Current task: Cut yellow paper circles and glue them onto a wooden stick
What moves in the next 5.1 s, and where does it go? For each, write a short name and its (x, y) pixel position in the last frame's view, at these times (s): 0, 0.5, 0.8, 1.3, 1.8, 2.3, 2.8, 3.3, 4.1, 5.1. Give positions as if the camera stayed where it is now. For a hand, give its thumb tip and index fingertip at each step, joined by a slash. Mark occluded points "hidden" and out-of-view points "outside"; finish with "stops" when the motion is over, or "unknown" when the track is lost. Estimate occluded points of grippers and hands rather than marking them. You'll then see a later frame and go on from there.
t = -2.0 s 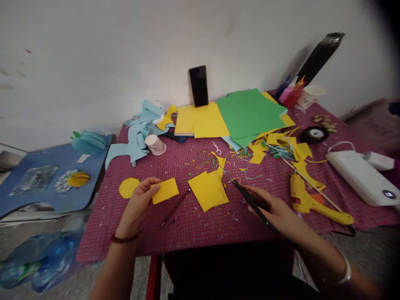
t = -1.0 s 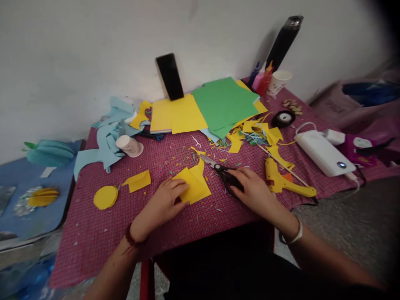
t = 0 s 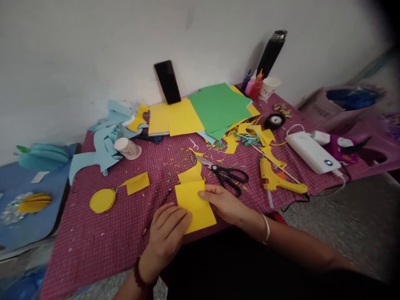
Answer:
flat yellow paper rectangle: (196, 206) (191, 198) (156, 156) (164, 148) (158, 119) (156, 123) stops
yellow paper piece with a curved-cut edge: (191, 175) (191, 175) (191, 175) (191, 175) (191, 175) (191, 175) (201, 183) (197, 189) (139, 191) (136, 168)
creased yellow paper piece: (137, 183) (137, 183) (137, 183) (137, 183) (137, 183) (137, 183) (137, 183) (137, 183) (135, 183) (144, 179)
left hand: (180, 224)/(193, 217) (179, 216)/(190, 214) (151, 162)/(151, 161) (155, 146)/(150, 149) (159, 125)/(158, 120) (188, 179)/(192, 165) (189, 181)/(197, 163) (180, 198)/(179, 197) (125, 182)/(129, 180) (138, 181)/(130, 184)
right hand: (198, 194)/(192, 193) (203, 182)/(199, 180) (209, 178)/(206, 182) (206, 182)/(205, 186) (209, 182)/(206, 187) (211, 180)/(208, 182) (213, 177)/(209, 179) (216, 182)/(207, 182) (177, 178)/(180, 180) (172, 167)/(171, 167)

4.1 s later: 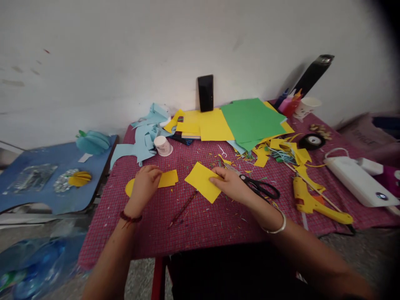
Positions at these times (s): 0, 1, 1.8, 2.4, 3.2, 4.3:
yellow paper piece with a curved-cut edge: (204, 181) (197, 168) (196, 194) (204, 176) (208, 215) (211, 191)
creased yellow paper piece: (168, 178) (180, 175) (199, 181) (208, 168) hidden hidden
folded yellow paper rectangle: hidden (165, 168) (165, 168) (168, 169) (203, 189) (220, 180)
left hand: (160, 175)/(163, 174) (174, 175)/(167, 177) (190, 184)/(190, 188) (166, 174)/(170, 174) (206, 200)/(201, 185) (190, 187)/(193, 180)
right hand: (210, 180)/(212, 182) (204, 169)/(202, 169) (195, 186)/(193, 186) (206, 170)/(205, 169) (197, 206)/(189, 203) (201, 186)/(205, 182)

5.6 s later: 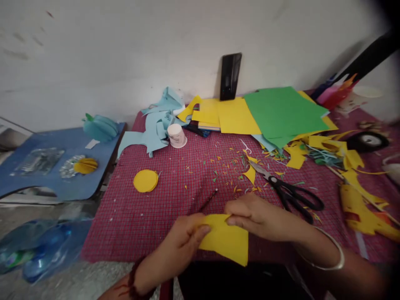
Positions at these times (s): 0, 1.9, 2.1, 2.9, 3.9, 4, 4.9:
yellow paper piece with a curved-cut edge: (226, 239) (237, 209) (228, 208) (242, 183) (219, 170) (219, 169) (216, 171)
folded yellow paper rectangle: (225, 236) (233, 206) (232, 208) (254, 179) (224, 167) (225, 166) (241, 175)
small yellow paper circle: (146, 181) (134, 172) (164, 179) (213, 172) (193, 151) stops
left hand: (214, 223)/(216, 235) (132, 175)/(130, 174) (174, 189)/(172, 182) (214, 176)/(221, 179) (217, 167)/(219, 171) (217, 168)/(219, 171) (222, 173)/(222, 176)
right hand: (231, 220)/(240, 230) (229, 192)/(226, 191) (235, 190)/(228, 192) (256, 166)/(247, 163) unknown

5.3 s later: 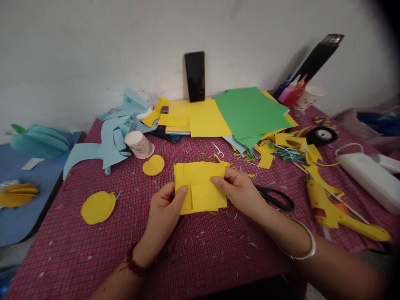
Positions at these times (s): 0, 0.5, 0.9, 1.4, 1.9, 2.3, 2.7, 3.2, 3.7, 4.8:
yellow paper piece with a curved-cut edge: (184, 185) (181, 171) (186, 171) stops
folded yellow paper rectangle: (208, 187) (212, 183) (205, 207) (203, 203) (205, 210) (206, 195) (210, 199) (215, 204) (215, 207) (207, 208)
small yellow paper circle: (153, 165) (153, 165) (153, 165) (153, 165) (153, 165) (153, 165) (167, 162) (199, 199) stops
left hand: (186, 187)/(188, 188) (179, 179)/(179, 170) (195, 202)/(194, 196) (192, 190)/(192, 196) (198, 201)/(201, 206) (138, 177)/(146, 163) (151, 174)/(158, 165) (184, 202)/(200, 193) (188, 200)/(190, 190) (187, 207)/(200, 208)
right hand: (212, 179)/(209, 179) (215, 178)/(209, 172) (210, 196)/(208, 195) (218, 192)/(206, 189) (206, 199)/(211, 201) (210, 184)/(214, 187) (210, 189)/(211, 183) (205, 194)/(206, 194) (202, 197)/(211, 198) (208, 201)/(203, 202)

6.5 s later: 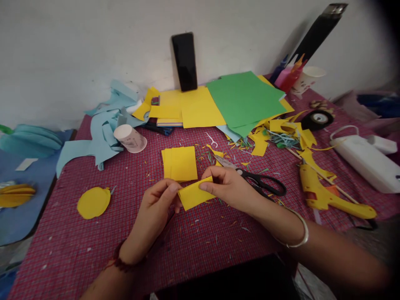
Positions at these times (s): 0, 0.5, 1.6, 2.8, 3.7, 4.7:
folded yellow paper rectangle: (196, 194) (200, 194) (204, 200) (202, 187) (197, 188) (200, 195)
left hand: (178, 186)/(182, 194) (186, 191)/(186, 199) (194, 202)/(192, 207) (190, 196)/(183, 211) (177, 188)/(183, 185) (191, 198)/(184, 203)

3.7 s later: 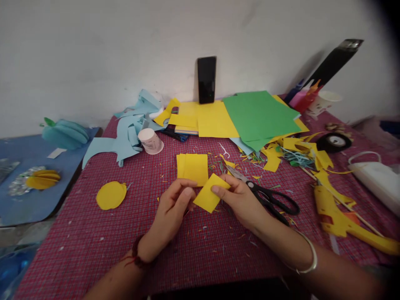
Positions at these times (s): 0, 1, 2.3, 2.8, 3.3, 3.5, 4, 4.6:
folded yellow paper rectangle: (211, 193) (213, 200) (206, 196) (209, 198) (217, 213) (218, 211) (215, 205) (211, 205)
left hand: (192, 190)/(198, 189) (205, 201)/(198, 206) (200, 197)/(195, 202) (203, 198)/(200, 205) (210, 208)/(202, 214) (210, 207)/(206, 213) (206, 203)/(201, 218) (207, 203)/(205, 203)
right hand: (212, 188)/(213, 189) (211, 193)/(212, 191) (214, 191)/(213, 190) (213, 192)/(219, 199) (209, 200)/(210, 193) (210, 196)/(216, 199) (210, 195)/(212, 196) (208, 202)/(209, 201)

